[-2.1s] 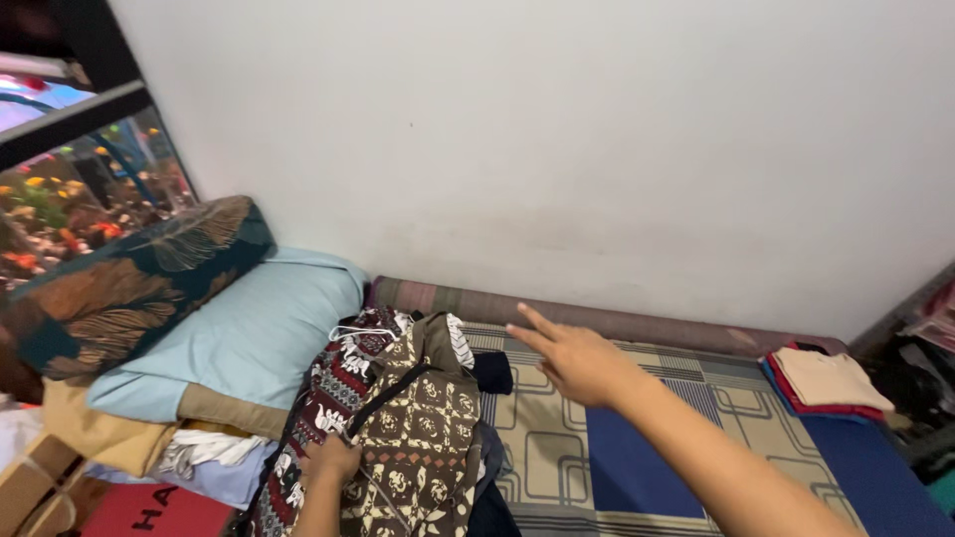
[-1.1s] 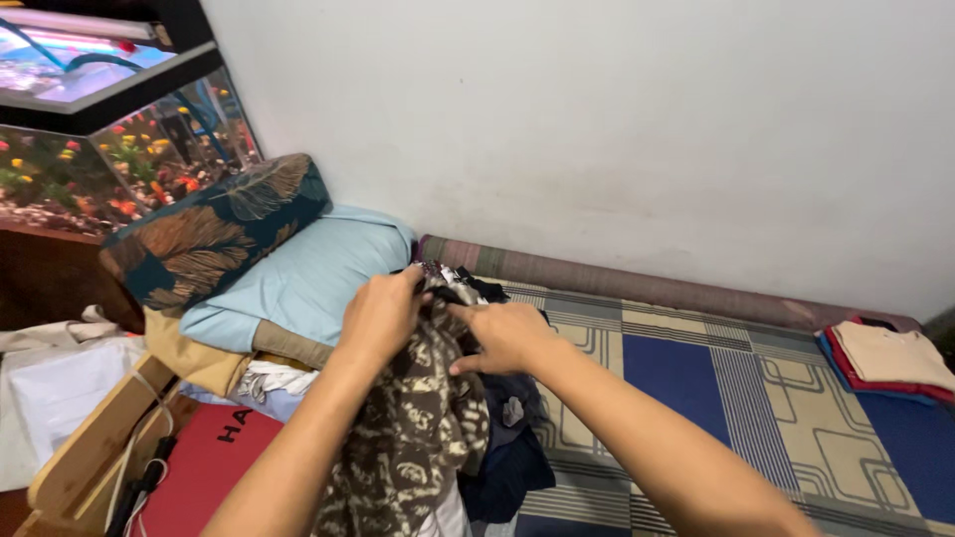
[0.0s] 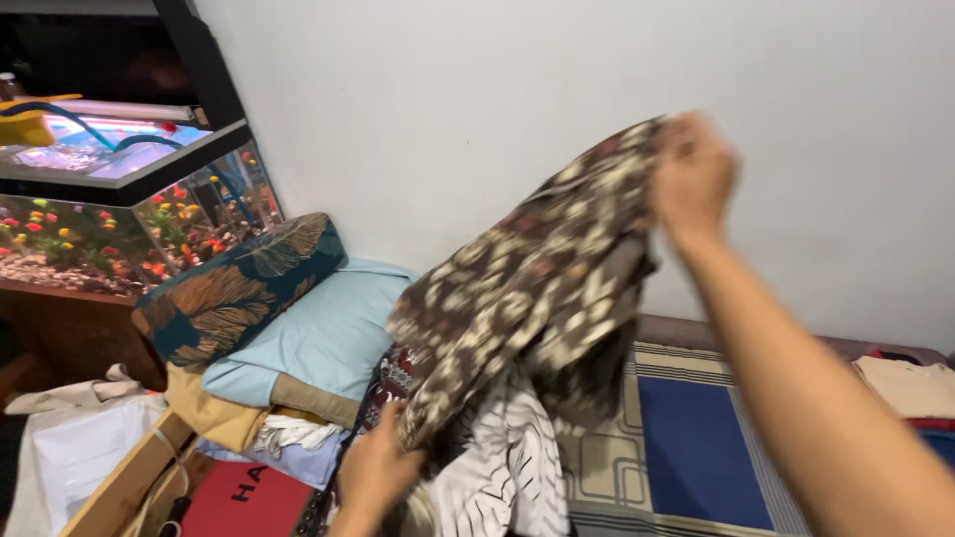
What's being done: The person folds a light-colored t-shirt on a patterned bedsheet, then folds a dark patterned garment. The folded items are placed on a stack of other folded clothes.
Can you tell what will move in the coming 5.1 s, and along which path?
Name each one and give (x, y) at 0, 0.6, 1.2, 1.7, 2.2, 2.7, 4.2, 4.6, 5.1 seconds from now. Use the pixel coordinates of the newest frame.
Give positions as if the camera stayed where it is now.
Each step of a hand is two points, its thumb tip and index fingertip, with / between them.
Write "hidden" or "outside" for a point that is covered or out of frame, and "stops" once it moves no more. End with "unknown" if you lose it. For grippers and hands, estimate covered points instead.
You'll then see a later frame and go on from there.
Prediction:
brown batik patterned dress: (530, 291) (542, 291) (688, 420) (823, 411) (912, 415) (911, 451) (880, 367) (875, 360) (881, 356)
left hand: (415, 455)/(397, 405) (347, 336)/(342, 298) (627, 240)/(648, 243) (851, 320)/(807, 254) (703, 239)/(673, 223) (862, 265)/(825, 244) (853, 286)/(836, 207) (862, 180)/(859, 186) (939, 182)/(926, 198)
right hand: (672, 107)/(664, 121) (789, 168)/(778, 170) (700, 404)/(718, 279) outside/(899, 253) outside (954, 320)/(908, 332) outside outside outside

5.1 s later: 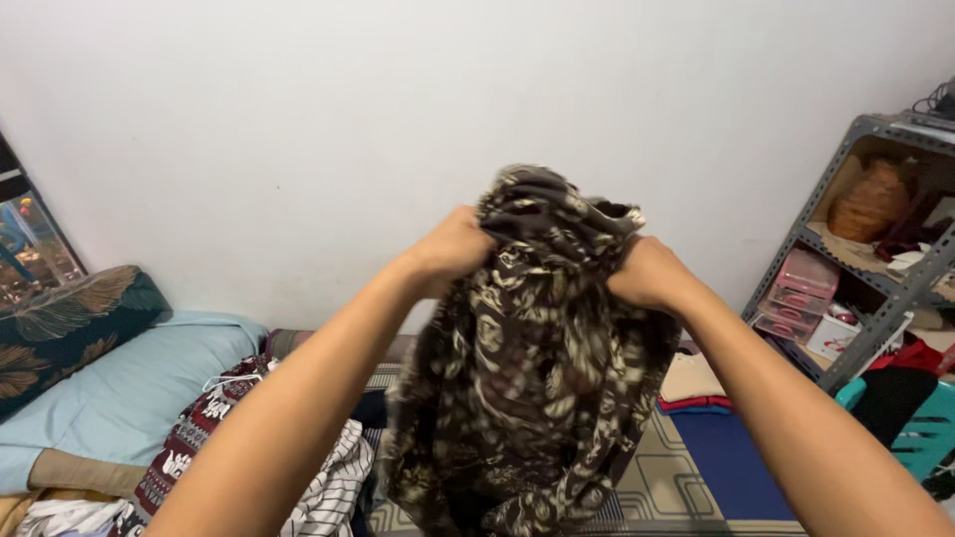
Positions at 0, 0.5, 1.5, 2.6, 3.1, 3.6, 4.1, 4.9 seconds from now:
brown batik patterned dress: (530, 365) (524, 370) (484, 395) (565, 409) (526, 431) (511, 420) (487, 417) (497, 398)
left hand: (514, 231)/(522, 242) (476, 223)/(485, 222) (457, 254)/(505, 243) (559, 299)/(549, 328) (529, 314)/(542, 327) (436, 269)/(442, 269) (524, 242)/(519, 254) (463, 235)/(466, 243)
right hand: (605, 277)/(606, 253) (601, 271)/(596, 255) (524, 369)/(522, 346) (618, 239)/(574, 252) (569, 287)/(554, 334) (592, 333)/(615, 378) (504, 309)/(484, 312) (560, 289)/(559, 298)

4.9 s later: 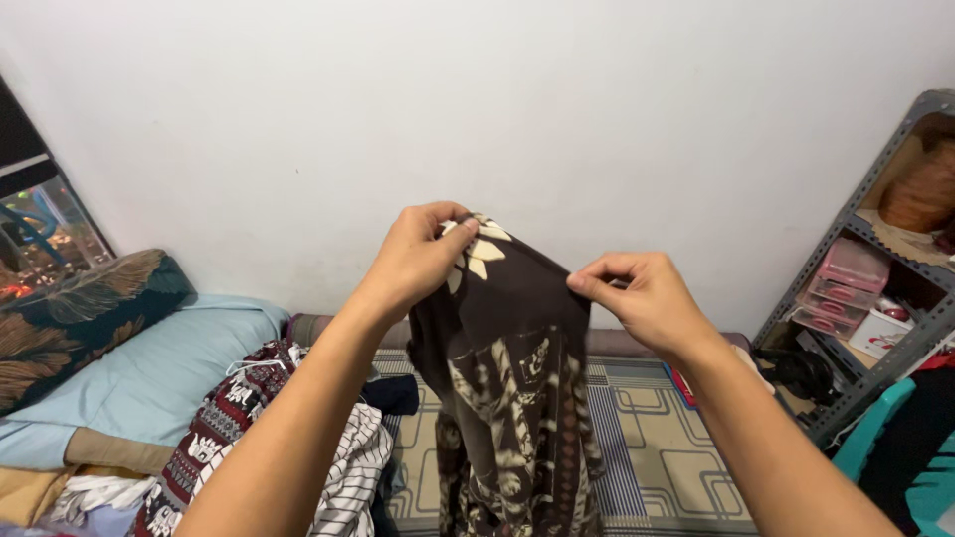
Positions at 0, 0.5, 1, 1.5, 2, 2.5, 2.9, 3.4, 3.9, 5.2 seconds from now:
brown batik patterned dress: (510, 395) (504, 438) (576, 340) (630, 336) (566, 374) (520, 399) (525, 386) (530, 375) (497, 447) (541, 380)
left hand: (475, 225)/(479, 233) (561, 292)/(561, 295) (574, 397)/(558, 382) (545, 426)/(547, 361) (496, 436)/(500, 416) (479, 268)/(472, 281) (540, 318)/(520, 306) (457, 251)/(487, 273) (521, 267)/(526, 289) (543, 284)/(550, 309)
right hand: (578, 282)/(576, 290) (537, 380)/(526, 379) (609, 183)/(594, 188) (821, 108)/(795, 136) (786, 131)/(782, 102) (578, 338)/(569, 332) (553, 223)/(527, 209) (647, 232)/(632, 221) (510, 333)/(515, 305) (630, 255)/(604, 247)

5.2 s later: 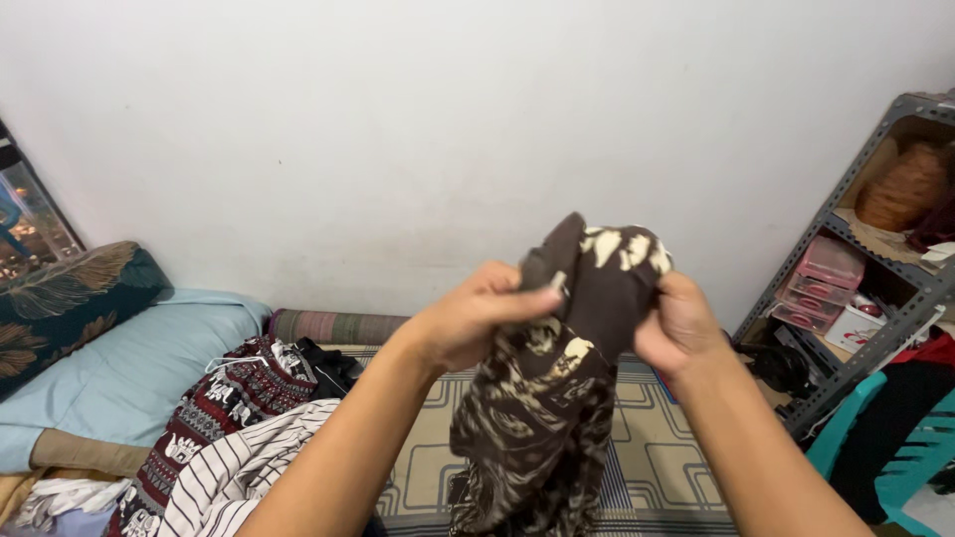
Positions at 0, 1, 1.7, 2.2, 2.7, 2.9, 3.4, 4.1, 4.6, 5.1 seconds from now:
brown batik patterned dress: (545, 388) (540, 397) (536, 344) (507, 354) (544, 407) (558, 423) (530, 426) (541, 435) (510, 443) (540, 413)
left hand: (552, 292)/(559, 317) (479, 262)/(493, 285) (456, 221)/(467, 214) (493, 112)/(513, 108) (566, 331)/(548, 255) (530, 302)/(540, 299) (550, 307)/(531, 312) (506, 320)/(493, 329) (523, 316)/(516, 316) (432, 321)/(440, 291)
right hand: (633, 264)/(606, 255) (613, 295)/(574, 303) (803, 167)/(807, 152) (530, 325)/(534, 316) (611, 282)/(581, 290) (622, 289)/(600, 302) (586, 305)/(567, 313) (566, 330)/(564, 353) (562, 373)/(552, 379) (658, 319)/(656, 281)

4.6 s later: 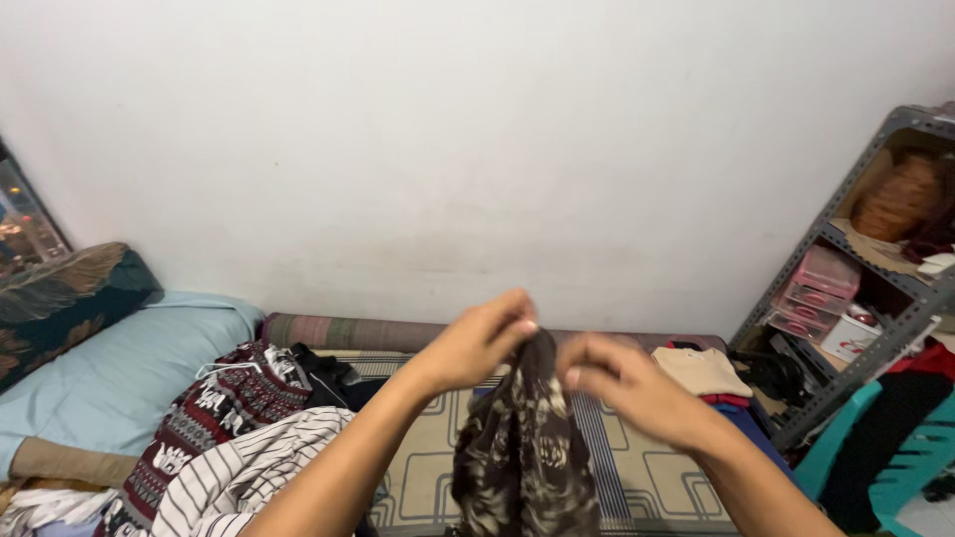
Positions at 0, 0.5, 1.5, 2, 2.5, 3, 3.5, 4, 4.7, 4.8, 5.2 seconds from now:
brown batik patterned dress: (522, 455) (551, 423) (553, 365) (553, 373) (567, 401) (551, 421) (526, 450) (535, 451) (552, 426) (557, 428) (559, 447)
left hand: (536, 326)/(528, 326) (442, 330)/(449, 298) (449, 244)/(461, 236) (430, 222)/(455, 242) (449, 311)/(443, 316) (354, 243)/(363, 256) (330, 311)/(345, 320) (374, 314)/(382, 325) (394, 265)/(408, 281) (394, 265)/(400, 278) (391, 253)/(402, 267)
right hand: (574, 383)/(564, 388) (669, 328)/(667, 289) (771, 236)/(766, 225) (785, 219)/(778, 213) (814, 221)/(805, 223) (735, 347)/(746, 346) (690, 305)/(669, 300) (701, 327)/(701, 328) (737, 275)/(729, 276) (749, 272)/(735, 284) (747, 313)/(745, 330)

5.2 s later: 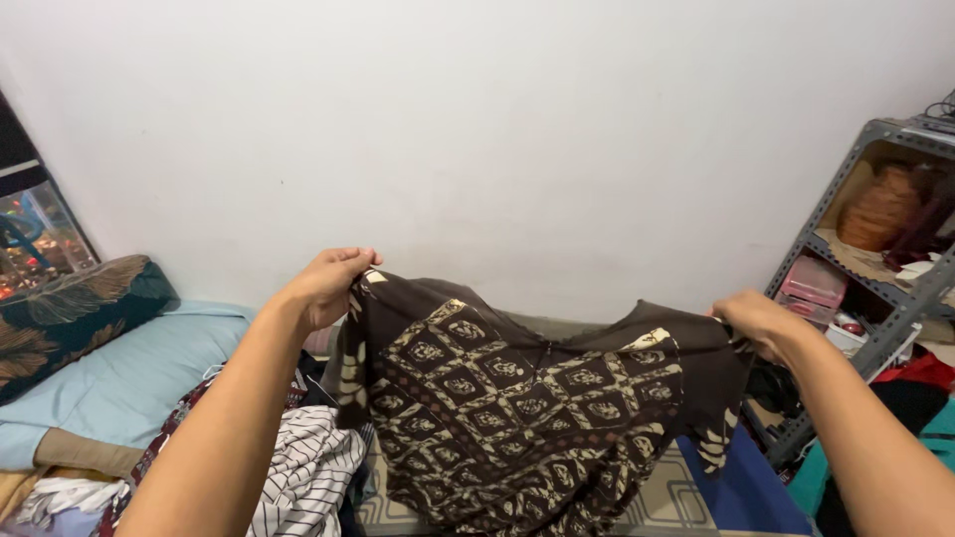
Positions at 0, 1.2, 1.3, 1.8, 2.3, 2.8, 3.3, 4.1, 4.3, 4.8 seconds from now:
brown batik patterned dress: (522, 433) (491, 326) (495, 342) (518, 392) (521, 193) (524, 335) (518, 484) (546, 467) (540, 445) (538, 436)
left hand: (372, 248)/(381, 262) (357, 191)/(345, 178) (332, 204)/(321, 199) (402, 255)/(391, 244) (333, 17)/outside (377, 274)/(375, 271) outside (450, 387)/(446, 390) (462, 360)/(457, 360) (503, 393)/(496, 374)
right hand: (711, 313)/(709, 329) (686, 267)/(678, 274) (703, 278)/(684, 279) (673, 294)/(665, 302) (830, 84)/(833, 65) (747, 322)/(729, 313) outside (691, 441)/(673, 426) (651, 387)/(661, 402) (583, 413)/(586, 397)

